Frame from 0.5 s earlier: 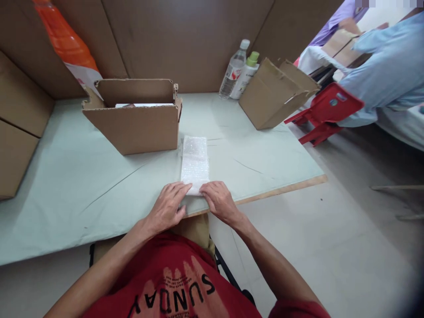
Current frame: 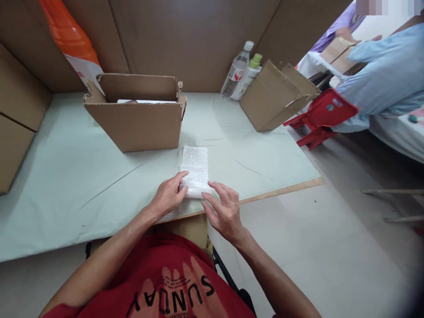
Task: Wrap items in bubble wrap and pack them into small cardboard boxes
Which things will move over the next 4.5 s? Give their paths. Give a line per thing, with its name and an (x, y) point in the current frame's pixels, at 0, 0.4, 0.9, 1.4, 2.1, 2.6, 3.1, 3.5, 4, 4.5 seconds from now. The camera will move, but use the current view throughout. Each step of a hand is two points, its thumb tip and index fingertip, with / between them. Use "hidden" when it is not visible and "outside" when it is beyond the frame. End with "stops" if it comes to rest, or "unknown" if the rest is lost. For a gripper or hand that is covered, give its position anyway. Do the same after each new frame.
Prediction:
bubble wrap sheet: (195, 172) (194, 171) (195, 183) (184, 189) (177, 193) (181, 150) (129, 98) (120, 105) (113, 107) (113, 110)
small cardboard box with white carton: (137, 117) (137, 117) (137, 117) (137, 117) (137, 117) (137, 117) (137, 111) (133, 110) (128, 109) (141, 120)
left hand: (184, 188)/(188, 174) (185, 192)/(190, 178) (179, 192)/(183, 179) (178, 196)/(179, 187) (172, 203)/(177, 190) (124, 155)/(116, 129) (97, 115)/(102, 111) (100, 117)/(106, 112) (94, 120)/(97, 105) (118, 137)/(108, 121)
right hand: (207, 202)/(202, 196) (200, 193)/(193, 187) (199, 198)/(197, 189) (192, 193)/(189, 186) (180, 193)/(177, 186) (181, 142)/(180, 134) (118, 79)/(121, 74) (104, 97)/(100, 90) (102, 99)/(108, 101) (172, 133)/(178, 119)

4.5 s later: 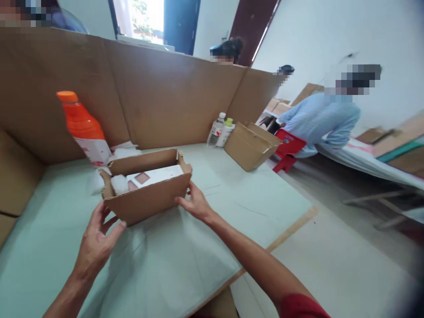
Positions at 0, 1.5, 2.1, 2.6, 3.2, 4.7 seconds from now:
small cardboard box with white carton: (147, 188) (310, 189) (292, 176) stops
small cardboard box with white carton: (7, 228) (7, 228) (7, 228) (7, 228) outside (155, 205)
left hand: (125, 213)/(112, 195) (215, 250)/(222, 229) (219, 293)/(227, 274) outside outside (123, 260)/(114, 232)
right hand: (178, 195)/(181, 180) (302, 208)/(324, 200) (266, 224)/(270, 212) (170, 269)/(159, 260) (173, 267)/(163, 258) (183, 227)/(181, 213)

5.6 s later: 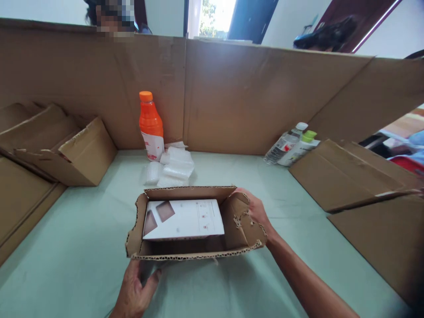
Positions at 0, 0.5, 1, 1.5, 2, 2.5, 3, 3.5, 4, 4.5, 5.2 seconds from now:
small cardboard box with white carton: (193, 225) (194, 226) (187, 224) (174, 221) (157, 222) stops
bubble wrap sheet: hidden (205, 141) (257, 240) (257, 240) (241, 224) (238, 269) (232, 268) (235, 280) (233, 281) (234, 291) (230, 310)
right hand: (231, 197)/(224, 193) (220, 153)/(220, 142) (262, 289)/(247, 272) (217, 263)/(217, 228) (260, 273)/(245, 248) outside/(236, 315) (237, 199)/(229, 191) outside/(242, 315) outside/(259, 295) outside outside

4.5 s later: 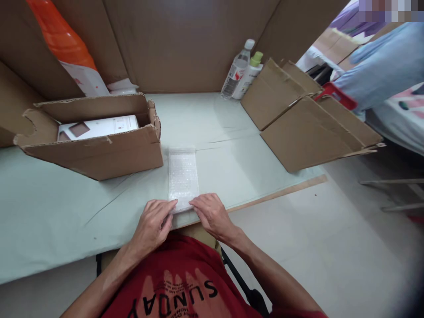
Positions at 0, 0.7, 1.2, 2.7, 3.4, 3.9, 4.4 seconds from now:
bubble wrap sheet: (183, 181) (180, 191) (179, 189) (165, 210) (150, 113) (144, 123) (146, 122)
left hand: (170, 213)/(178, 202) (168, 217)/(175, 206) (162, 207)/(159, 195) (158, 217)/(166, 209) (134, 177)/(138, 174) (133, 179)/(139, 176) (75, 182)/(68, 172)
right hand: (196, 206)/(188, 204) (193, 209)/(187, 205) (189, 205)/(184, 199) (170, 213)/(169, 193) (152, 104)/(155, 102) (143, 123)/(141, 121) (170, 145)/(171, 132)

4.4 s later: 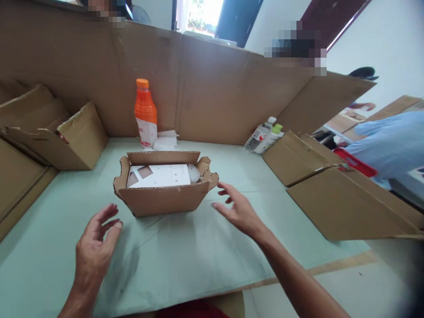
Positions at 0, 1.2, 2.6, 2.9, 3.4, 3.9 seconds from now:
small cardboard box with white carton: (164, 185) (202, 206) (278, 158) stops
small cardboard box with red snack bags: (73, 139) (73, 139) (73, 139) (73, 139) (75, 134) (86, 190)
left hand: (122, 221)/(115, 207) (185, 222)/(172, 209) (218, 230)/(224, 217) (229, 275)/(232, 263) (72, 134)/(56, 114) (46, 226)/(28, 203)
right hand: (214, 198)/(214, 185) (228, 248)/(238, 205) (259, 193)/(264, 187) (209, 209)/(205, 200) (186, 222)/(178, 214) (188, 218)/(183, 208)

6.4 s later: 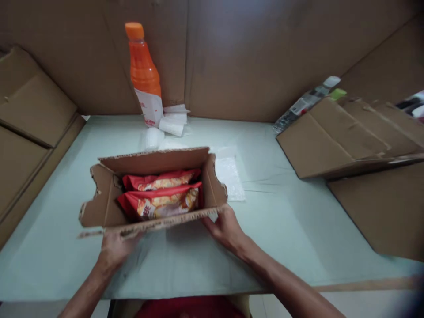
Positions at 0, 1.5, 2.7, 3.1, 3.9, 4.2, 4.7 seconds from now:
small cardboard box with red snack bags: (158, 193) (160, 171) (160, 171) (160, 171) (160, 171) (160, 171) (159, 166)
bubble wrap sheet: (229, 175) (219, 198) (211, 253) (203, 242) (200, 278) (197, 273) (189, 138)
left hand: (137, 219)/(133, 215) (166, 244)/(167, 223) (197, 269)/(206, 247) (193, 251)/(188, 227) (193, 281)/(187, 238) (175, 274)/(184, 240) (130, 205)/(139, 188)
right hand: (200, 210)/(200, 187) (227, 230)/(220, 218) (222, 265)/(214, 255) (215, 259)/(206, 247) (207, 295)/(197, 269) (209, 277)/(203, 264) (198, 142)/(189, 134)

